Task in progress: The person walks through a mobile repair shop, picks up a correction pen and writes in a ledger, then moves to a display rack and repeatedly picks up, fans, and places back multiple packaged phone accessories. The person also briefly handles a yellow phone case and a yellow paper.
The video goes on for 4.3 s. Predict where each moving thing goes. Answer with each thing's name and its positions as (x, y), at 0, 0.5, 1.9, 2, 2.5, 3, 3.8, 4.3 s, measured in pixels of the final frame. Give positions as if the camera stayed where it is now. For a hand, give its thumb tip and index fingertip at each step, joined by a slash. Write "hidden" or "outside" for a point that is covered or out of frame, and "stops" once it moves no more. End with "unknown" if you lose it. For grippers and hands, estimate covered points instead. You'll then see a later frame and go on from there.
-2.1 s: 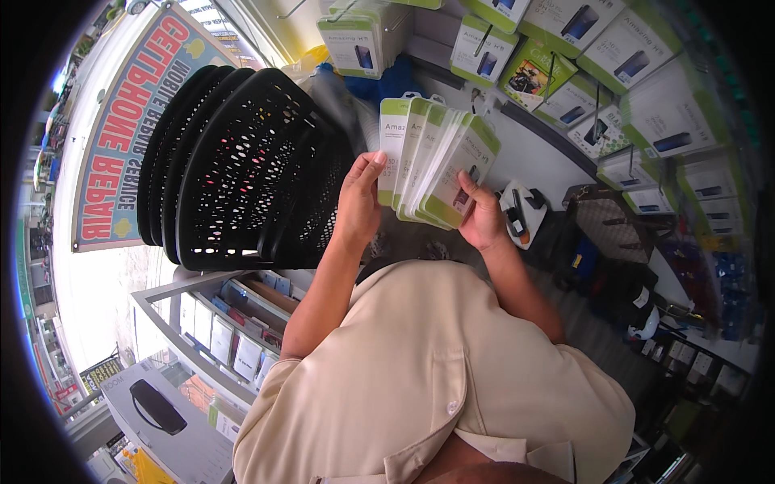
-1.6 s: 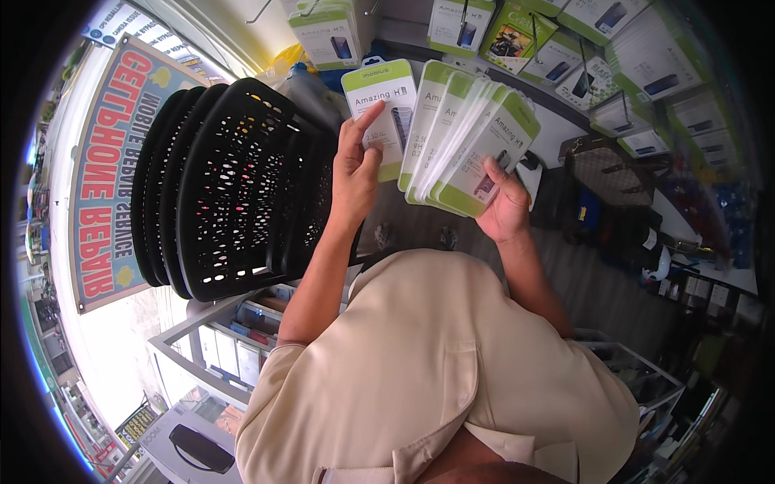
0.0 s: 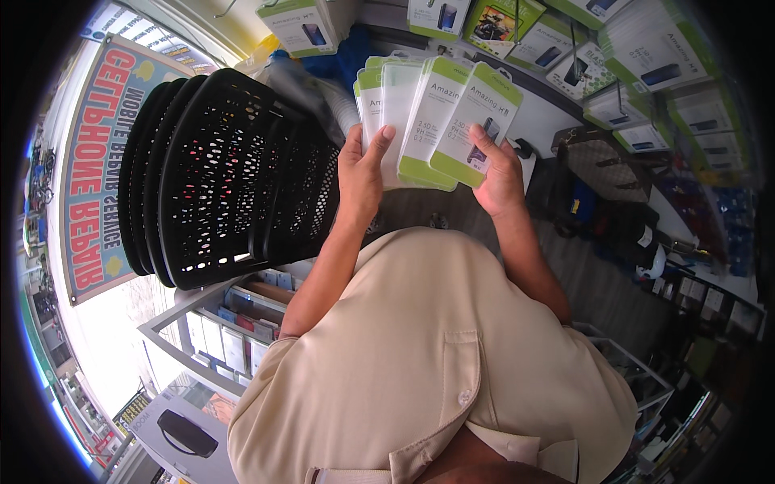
stack of green-and-white screen protector packs: (438, 123) (431, 127) (494, 122) (491, 127) (479, 125) (493, 123) (445, 130) (445, 127)
green-and-white screen protector pack: (477, 126) (455, 131) (512, 136) (513, 136) (500, 129) (510, 127) (486, 139) (489, 138)
left hand: (390, 126)/(391, 126) (389, 119)/(394, 127) (360, 118)/(369, 96) (361, 115)/(367, 95) (370, 107)/(362, 82) (386, 118)/(384, 91) (412, 138)/(401, 101) (407, 134)/(411, 109)
right hand: (478, 129)/(469, 114) (457, 135)/(448, 123) (519, 132)/(500, 119) (517, 131)/(498, 119) (504, 126)/(488, 113) (516, 124)/(496, 112) (488, 142)/(481, 131) (495, 142)/(482, 126)

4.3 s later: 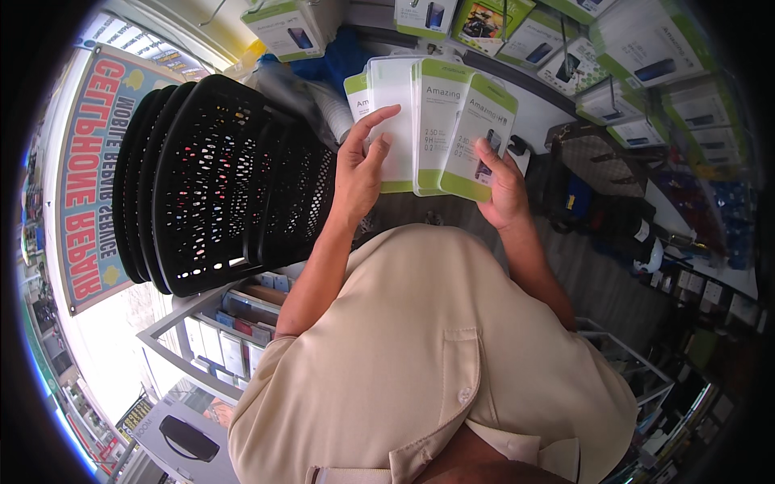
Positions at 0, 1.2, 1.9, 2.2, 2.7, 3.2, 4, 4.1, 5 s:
stack of green-and-white screen protector packs: (434, 128) (417, 126) (427, 128) (419, 125) (408, 127) (318, 147) (316, 165) (325, 165) (310, 171)
green-and-white screen protector pack: (480, 138) (471, 137) (462, 127) (472, 129) (452, 124) (405, 113) outside hidden hidden
green-and-white screen protector pack: hidden hidden hidden hidden hidden (317, 141) (312, 160) (322, 158) (341, 68)
left hand: (395, 136)/(399, 110) (377, 118)/(339, 92) (388, 121)/(395, 124) (368, 121)/(370, 129) (376, 126)/(380, 132) (296, 147)/(303, 144) (298, 167)/(307, 166) (304, 160)/(318, 160) (282, 170)/(299, 166)
right hand: (485, 142)/(472, 126) (475, 141)/(466, 125) (462, 134)/(455, 121) (475, 132)/(468, 120) (452, 129)/(447, 115) (425, 124)/(411, 105) (358, 120)/(373, 98) (354, 155)/(358, 142) (360, 74)/(360, 55)

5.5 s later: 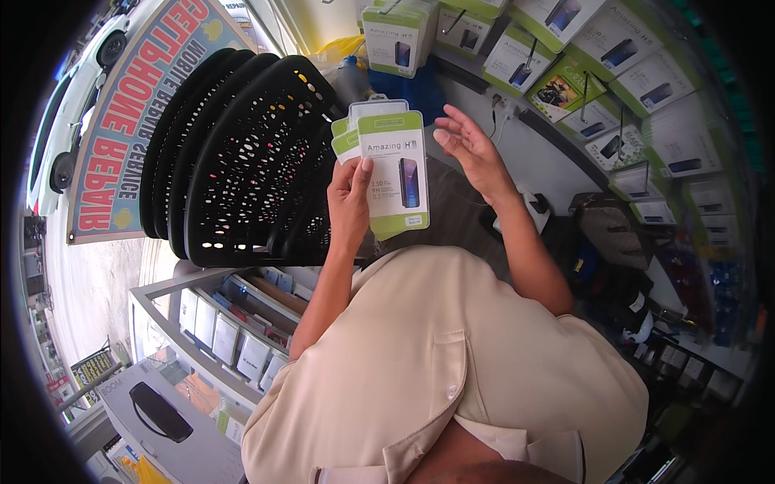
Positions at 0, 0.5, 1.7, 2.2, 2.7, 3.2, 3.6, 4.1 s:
stack of green-and-white screen protector packs: (390, 172) (379, 180) (404, 154) (372, 165) (386, 159) (379, 168) (378, 176) (402, 166)
green-and-white screen protector pack: (395, 173) (439, 99) (464, 40) hidden hidden hidden hidden hidden
green-and-white screen protector pack: hidden hidden (443, 159) (451, 101) (463, 34) (463, 34) hidden hidden
translucent white plastic pack: hidden (375, 115) (398, 143) (380, 156) (397, 153) (460, 110) (453, 74) (462, 35)
green-and-white screen protector pack: hidden hidden hidden hidden hidden (387, 167) (385, 176) (409, 166)
left hand: (368, 163)/(378, 166) (369, 167)/(377, 163) (386, 163)/(387, 149) (353, 177)/(354, 162) (368, 171)/(368, 159) (364, 166)/(368, 158) (362, 177)/(364, 166) (366, 162)/(386, 157)
right hand: (444, 127)/(450, 114) (460, 91)/(454, 92) (458, 162)/(446, 156) (465, 99)/(453, 98) (450, 111)/(459, 108) (480, 127)/(466, 134) (463, 85)/(455, 96) (432, 167)/(434, 171)

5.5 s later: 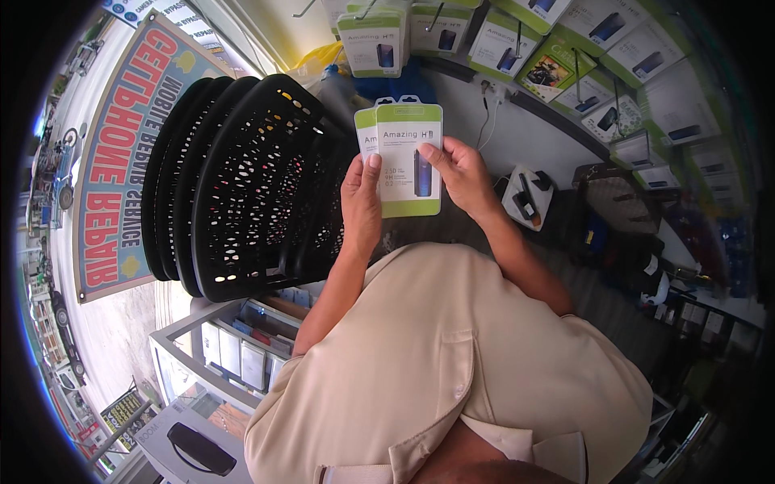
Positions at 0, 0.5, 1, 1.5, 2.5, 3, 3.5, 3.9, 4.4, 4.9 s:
stack of green-and-white screen protector packs: (402, 160) (355, 165) (424, 96) (433, 53) hidden hidden hidden hidden hidden hidden
green-and-white screen protector pack: (409, 160) (429, 92) (441, 28) hidden hidden hidden hidden hidden hidden hidden
stack of green-and-white screen protector packs: hidden hidden hidden (331, 464) (305, 476) outside (365, 292) (431, 202) (381, 173) (374, 197)
green-and-white screen protector pack: hidden hidden hidden hidden hidden hidden hidden (424, 197) (431, 146) (440, 95)
green-and-white screen protector pack: hidden hidden hidden hidden hidden hidden hidden hidden (385, 170) (384, 192)
left hand: (378, 157)/(386, 153) (336, 159)/(342, 148) (404, 89)/(395, 51) (415, 107)/(405, 86) (282, 435)/(283, 434) (274, 455)/(262, 434) (311, 300)/(339, 221) (391, 210)/(401, 178) (365, 169)/(379, 149) (352, 190)/(371, 171)
right hand: (426, 144)/(419, 145) (443, 77)/(442, 78) (474, 144)/(471, 145) (455, 158)/(438, 166) (303, 429)/(287, 397) (303, 450)/(269, 412) (365, 250)/(353, 236) (436, 186)/(441, 185) (455, 139)/(447, 144) (462, 99)/(460, 68)

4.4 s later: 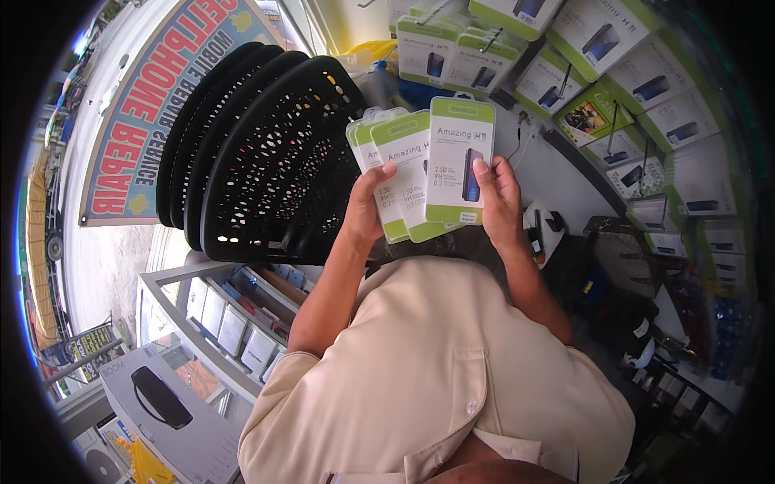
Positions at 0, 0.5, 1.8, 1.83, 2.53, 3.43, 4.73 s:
stack of green-and-white screen protector packs: (406, 175) (393, 196) (406, 190) (407, 191) (428, 182) (410, 185) (409, 179)
green-and-white screen protector pack: (459, 162) (479, 115) hidden hidden hidden hidden hidden
green-and-white screen protector pack: (409, 174) (403, 195) (474, 127) (475, 126) (484, 67) hidden hidden
green-and-white screen protector pack: hidden hidden (405, 190) (406, 190) (451, 174) (495, 66) hidden
green-and-white screen protector pack: hidden hidden hidden hidden hidden (434, 189) (475, 132)
left hand: (391, 168)/(408, 152) (373, 185)/(395, 171) (381, 171)/(409, 155) (382, 173)/(411, 157) (401, 164)/(422, 153) (400, 172)/(418, 159) (389, 160)/(420, 151)
right hand: (483, 161)/(474, 163) (499, 124)/(504, 94) (486, 129)/(493, 94) (487, 129)/(494, 93) (468, 164)/(462, 154) (454, 166)/(460, 144) (495, 125)/(504, 90)

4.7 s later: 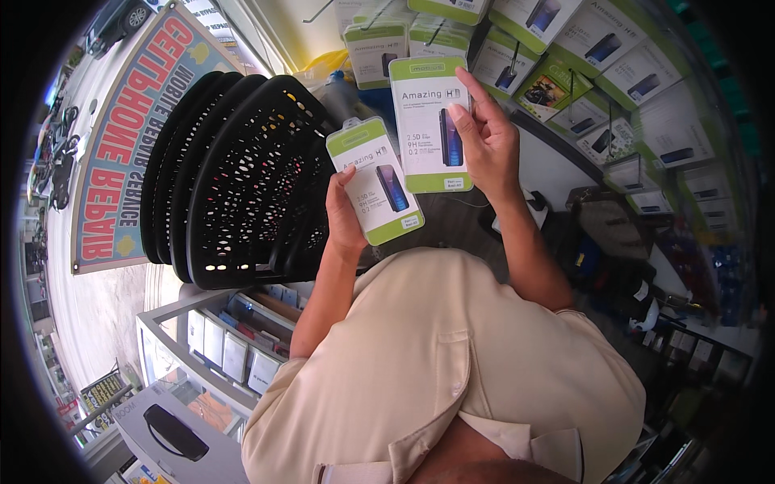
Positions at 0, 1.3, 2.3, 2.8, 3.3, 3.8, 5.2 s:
stack of green-and-white screen protector packs: (377, 181) (371, 182) (416, 111) (441, 73) (427, 66) stops
green-and-white screen protector pack: (377, 181) (428, 114) hidden hidden hidden hidden hidden
stack of green-and-white screen protector packs: hidden hidden hidden outside outside (307, 483) (309, 458)
left hand: (354, 166)/(384, 152) (355, 167)/(386, 156) (422, 107)/(402, 65) (438, 91)/(429, 51) (233, 382)/(215, 388) (300, 483)/outside (295, 453)/(292, 447)
right hand: (451, 114)/(455, 79) (444, 92)/(446, 63) (477, 183)/(478, 162) (470, 178)/(464, 162) (415, 191)/(403, 182) (359, 246)/(343, 238) (303, 457)/(330, 429)

